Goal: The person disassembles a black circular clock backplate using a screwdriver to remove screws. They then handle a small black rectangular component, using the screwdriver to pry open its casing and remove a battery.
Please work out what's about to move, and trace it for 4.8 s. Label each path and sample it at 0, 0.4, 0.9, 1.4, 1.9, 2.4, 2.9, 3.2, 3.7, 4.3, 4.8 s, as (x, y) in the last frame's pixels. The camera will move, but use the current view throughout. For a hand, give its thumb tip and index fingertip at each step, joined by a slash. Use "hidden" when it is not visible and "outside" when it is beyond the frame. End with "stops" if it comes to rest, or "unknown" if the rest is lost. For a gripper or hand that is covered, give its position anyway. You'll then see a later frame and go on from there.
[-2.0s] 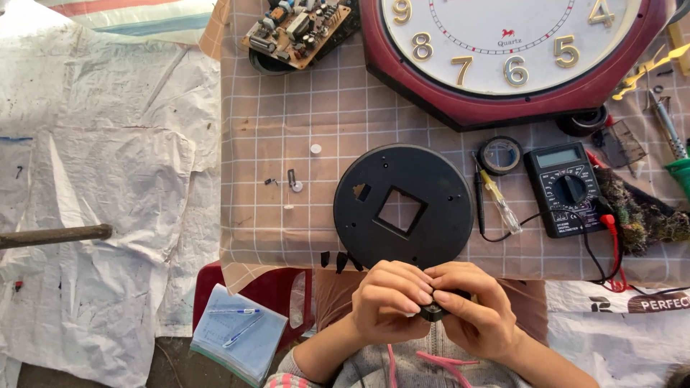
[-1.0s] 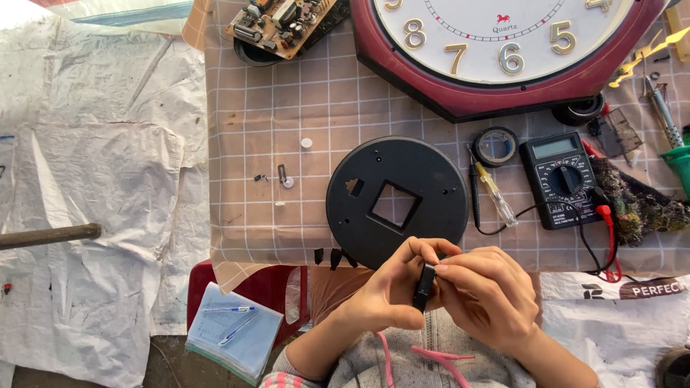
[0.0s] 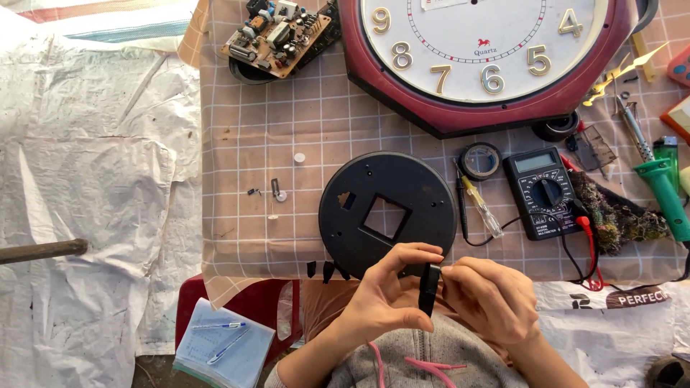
small black rectangular clock movement: (429, 289) (423, 272) (421, 267) (428, 275) (426, 273) (433, 280) (429, 274) (423, 274) (416, 285) (416, 287) (395, 271)
red and clear handled screwdriver: (589, 147) (589, 147) (589, 147) (589, 147) (589, 147) (589, 147) (589, 147) (589, 147) (589, 147) (645, 142) (572, 305)
left hand: (429, 323)/(435, 260) (440, 305)/(429, 259) (433, 294)/(429, 259) (437, 304)/(430, 247) (439, 301)/(428, 244) (433, 291)/(450, 244) (403, 248)/(443, 253) (402, 257)/(431, 246) (414, 265)/(431, 267) (414, 273)/(427, 265) (388, 255)/(399, 254)
right hand: (444, 279)/(451, 268) (446, 275)/(449, 271) (442, 276)/(440, 279) (450, 283)/(447, 287) (448, 283)/(442, 281) (489, 265)/(476, 284) (630, 172)/(640, 162) (617, 171)/(621, 161) (632, 180)/(641, 167) (670, 152)/(675, 159) (645, 245)/(614, 251)

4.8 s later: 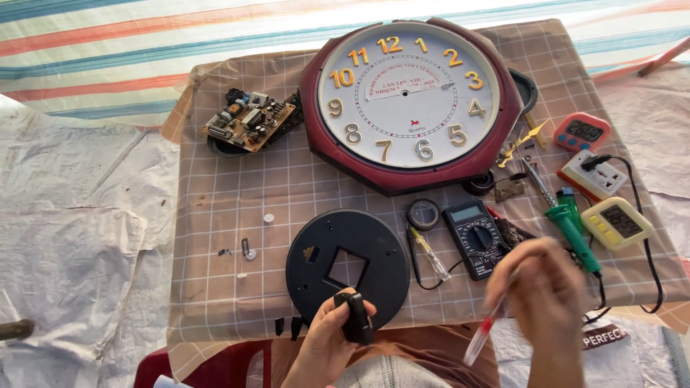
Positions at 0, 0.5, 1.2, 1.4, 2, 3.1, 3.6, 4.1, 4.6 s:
small black rectangular clock movement: (355, 317) (332, 302) (325, 301) (324, 305) (342, 334) (334, 324) (330, 318) stops
red and clear handled screwdriver: (487, 323) (461, 329) (429, 336) (411, 343) (420, 346) (409, 348) (397, 342) (391, 334) (414, 335)
left hand: (347, 301)/(357, 300) (338, 296)/(340, 284) (343, 305)/(335, 286) (344, 307)/(331, 288) (348, 330)/(356, 324) (344, 320)/(341, 300) (347, 321)/(345, 313) (342, 315)/(340, 304) (341, 322)/(339, 306)
right hand: (523, 267)/(506, 274) (410, 369)/(405, 369) (408, 344)/(398, 334) (393, 382)/(394, 329) (423, 348)/(411, 329) (418, 357)/(403, 335) (408, 352)/(390, 328) (395, 345)/(385, 323) (404, 332)/(415, 348)

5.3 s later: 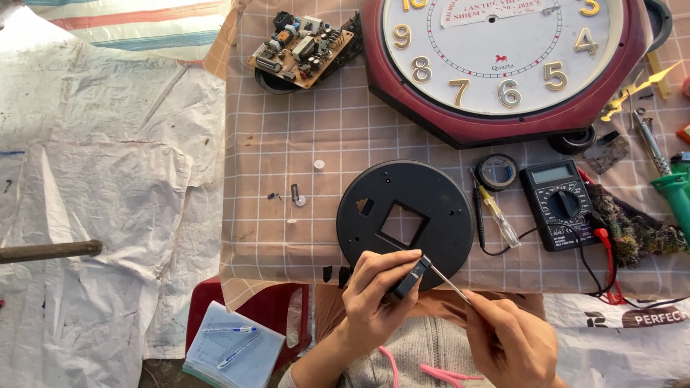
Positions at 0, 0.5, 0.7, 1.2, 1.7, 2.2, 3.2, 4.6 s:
small black rectangular clock movement: (409, 277) (409, 279) (412, 280) (415, 283) (417, 283) (400, 263) (393, 253) (408, 257)
red and clear handled screwdriver: (470, 303) (466, 313) (473, 321) (478, 299) (476, 301) (535, 284) (605, 190) (619, 154)
left hand: (418, 279)/(417, 264) (422, 280)/(421, 268) (424, 280)/(422, 268) (422, 282)/(423, 268) (419, 282)/(424, 268) (405, 264)/(409, 248) (413, 258)/(410, 247) (428, 262)/(426, 256)
right hand: (472, 308)/(468, 290) (479, 311)/(451, 297) (482, 306)/(450, 312) (482, 299)/(476, 290) (490, 302)/(468, 316) (524, 286)/(518, 267) (600, 193)/(601, 184) (556, 199)/(565, 183)

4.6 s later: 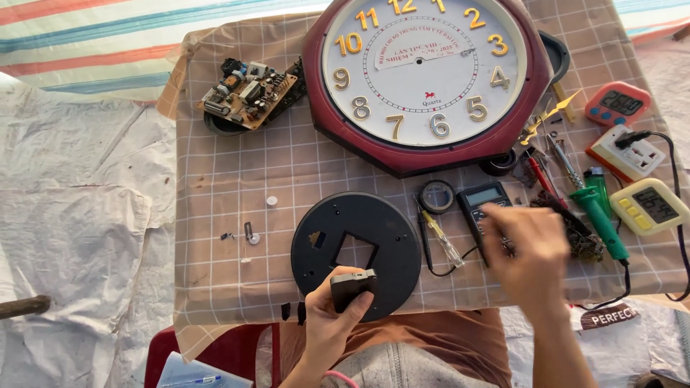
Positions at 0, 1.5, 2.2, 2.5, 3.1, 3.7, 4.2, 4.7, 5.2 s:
small black rectangular clock movement: (353, 289) (347, 310) (351, 317) (349, 316) (354, 319) (343, 314) stops
yellow and clear handled tester screwdriver: (442, 238) (425, 350) (434, 355) (432, 357) (435, 350) (421, 342) (422, 345) stops
left hand: (371, 293)/(371, 286) (366, 308)/(367, 290) (368, 312)/(361, 305) (366, 309)/(360, 307) (368, 316)/(362, 307) (362, 307)/(354, 304) stops
right hand: (482, 222)/(486, 207) (446, 387)/(439, 349) (472, 378)/(447, 358) outside/(445, 360) (454, 383)/(450, 355) outside/(442, 360) (459, 384)/(461, 362) outside/(448, 366) (453, 387)/(447, 360)

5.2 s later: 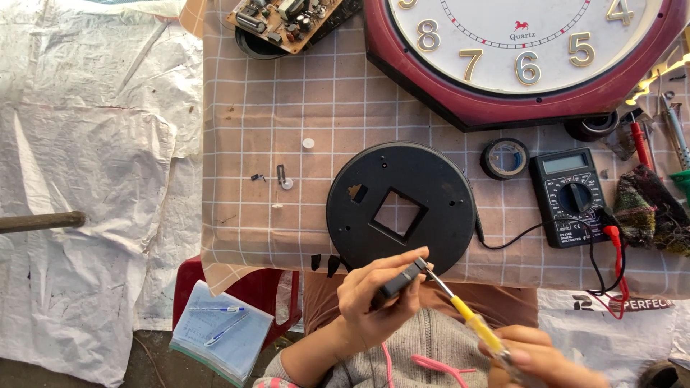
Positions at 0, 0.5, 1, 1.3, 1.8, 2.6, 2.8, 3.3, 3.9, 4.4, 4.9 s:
small black rectangular clock movement: (399, 282) (392, 274) (391, 252) (398, 260) (406, 267) (400, 264) (402, 265) (398, 270) (394, 267) (412, 279) (410, 277)
yellow and clear handled tester screwdriver: (471, 318) (461, 307) (459, 285) (471, 299) (470, 304) (465, 305) (466, 307) (460, 310) (463, 305) (474, 321) (478, 325)
left hand: (421, 279)/(413, 276) (413, 272)/(407, 268) (407, 256)/(409, 233) (415, 265)/(417, 252) (426, 271)/(430, 254) (420, 270)/(423, 255) (421, 271)/(425, 256) (418, 274)/(413, 270) (414, 272)/(409, 264) (430, 282)/(428, 272) (428, 280)/(420, 277)
right hand: (502, 373)/(502, 346) (496, 360)/(485, 346) (491, 334)/(509, 325) (486, 331)/(530, 349) (486, 353)/(510, 359) (472, 360)/(476, 343) (474, 363)/(475, 359) (464, 374)/(497, 348) (499, 382)/(489, 370) (479, 387)/(477, 368) outside/(511, 375)

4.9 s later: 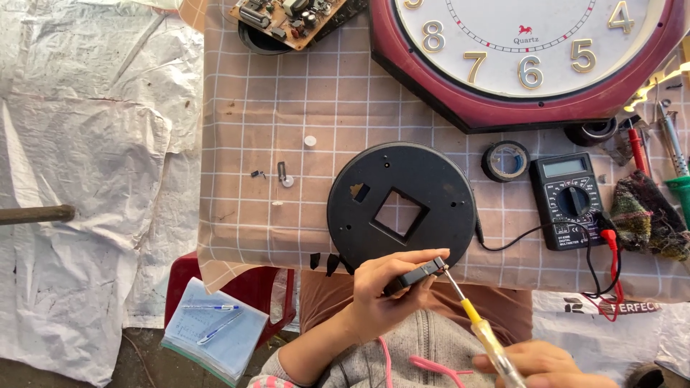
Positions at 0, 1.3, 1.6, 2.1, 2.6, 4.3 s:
left hand: (433, 280)/(426, 276) (441, 288)/(437, 283) (441, 289)/(438, 280) (437, 284)/(436, 275) (440, 286)/(438, 273) (441, 285)/(442, 273)
right hand: outside/(512, 375) outside/(474, 375) outside outside outside outside

